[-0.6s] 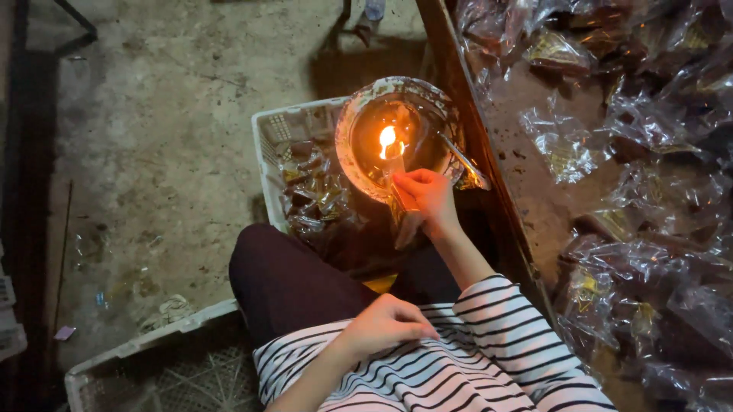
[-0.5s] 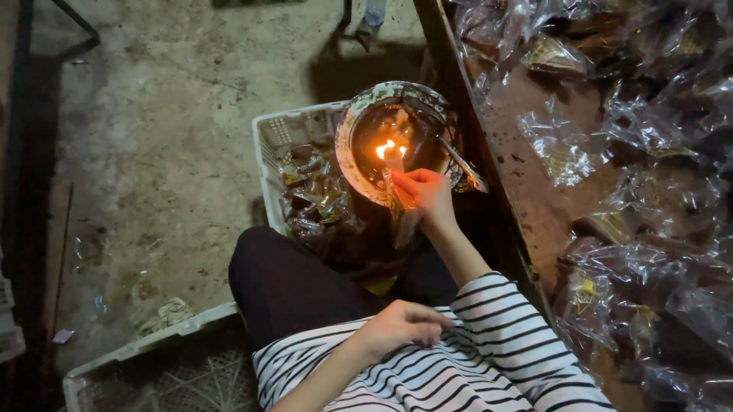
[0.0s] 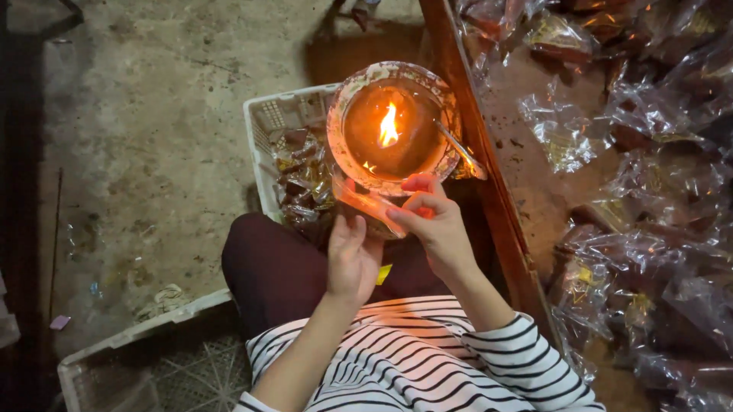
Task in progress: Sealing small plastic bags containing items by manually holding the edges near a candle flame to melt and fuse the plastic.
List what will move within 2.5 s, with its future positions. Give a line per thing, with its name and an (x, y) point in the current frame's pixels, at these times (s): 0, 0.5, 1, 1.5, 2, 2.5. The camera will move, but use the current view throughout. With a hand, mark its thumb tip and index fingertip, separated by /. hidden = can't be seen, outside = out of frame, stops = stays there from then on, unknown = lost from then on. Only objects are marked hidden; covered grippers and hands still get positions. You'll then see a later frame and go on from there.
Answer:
small clear plastic bag with brown contents: (371, 208) (412, 242) hidden hidden hidden hidden
small clear plastic bag with brown contents: (628, 250) (628, 250) (658, 240) (681, 232) (409, 239) (421, 227)
left hand: (360, 213)/(356, 184) (392, 233)/(400, 208) (293, 231)/(286, 226) (274, 232)/(268, 217) (424, 243)/(383, 180) (419, 280)/(357, 188)
right hand: (387, 212)/(403, 223) (399, 206)/(412, 199) (561, 255)/(592, 211) (688, 240)/(679, 267) (430, 237)/(423, 222) (419, 245)/(407, 236)

